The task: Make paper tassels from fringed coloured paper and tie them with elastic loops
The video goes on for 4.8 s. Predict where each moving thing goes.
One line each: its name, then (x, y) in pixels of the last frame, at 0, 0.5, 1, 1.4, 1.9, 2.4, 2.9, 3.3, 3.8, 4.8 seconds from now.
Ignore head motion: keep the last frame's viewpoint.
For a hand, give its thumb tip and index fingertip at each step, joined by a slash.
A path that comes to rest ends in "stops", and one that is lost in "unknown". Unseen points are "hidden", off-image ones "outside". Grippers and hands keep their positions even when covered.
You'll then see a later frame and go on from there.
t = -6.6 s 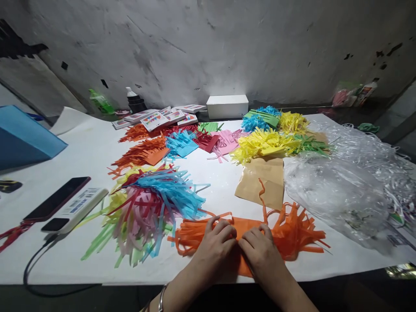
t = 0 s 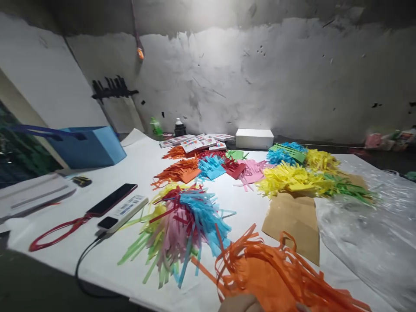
orange fringed paper tassel: (280, 282) (280, 282) (277, 277) (274, 280) (283, 289) (284, 309) (278, 298) (277, 296) (277, 307) outside

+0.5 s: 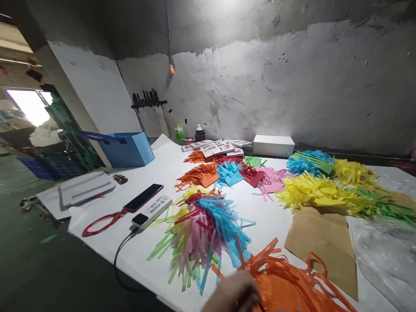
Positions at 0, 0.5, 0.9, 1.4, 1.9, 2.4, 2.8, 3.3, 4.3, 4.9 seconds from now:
orange fringed paper tassel: (289, 290) (305, 301) (300, 304) outside outside outside outside outside outside outside

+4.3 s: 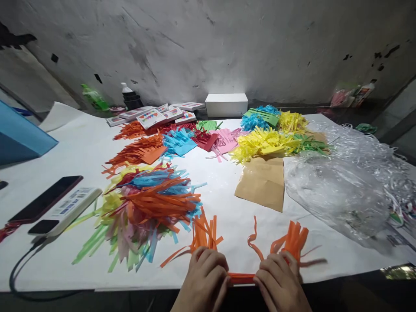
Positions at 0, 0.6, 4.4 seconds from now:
orange fringed paper tassel: (241, 278) (243, 280) (328, 275)
left hand: (226, 271)/(228, 282) (230, 276)/(232, 288) (332, 241)/(315, 233)
right hand: (262, 274)/(257, 283) (262, 279)/(255, 286) (341, 270)/(324, 260)

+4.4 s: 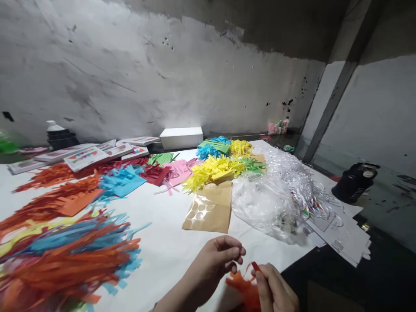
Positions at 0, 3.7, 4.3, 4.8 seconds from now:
orange fringed paper tassel: (247, 286) hidden hidden (68, 243)
white elastic cord: hidden hidden (207, 247) (146, 280)
right hand: (255, 276)/(247, 272) (265, 265)/(268, 250) (252, 252)/(244, 252) (237, 241)/(232, 242)

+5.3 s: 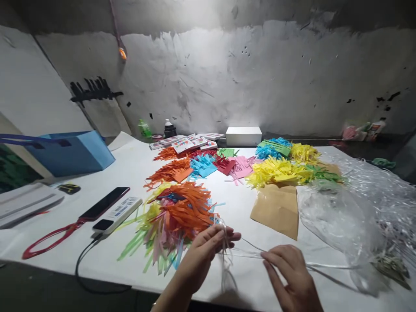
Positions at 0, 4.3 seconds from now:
white elastic cord: (237, 247) (281, 252)
left hand: (226, 230)/(231, 232) (259, 233)/(252, 244)
right hand: (270, 262)/(264, 256) outside

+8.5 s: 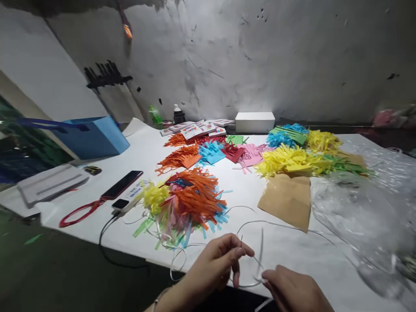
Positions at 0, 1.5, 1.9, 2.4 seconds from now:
white elastic cord: (255, 260) (273, 286) (262, 267) (263, 260)
left hand: (247, 248)/(246, 256) (268, 287)/(266, 305) (263, 277)/(267, 285) (276, 270)/(276, 288)
right hand: (272, 279)/(265, 281) (292, 277)/(295, 292) (268, 273)/(269, 291) (281, 278)/(273, 279)

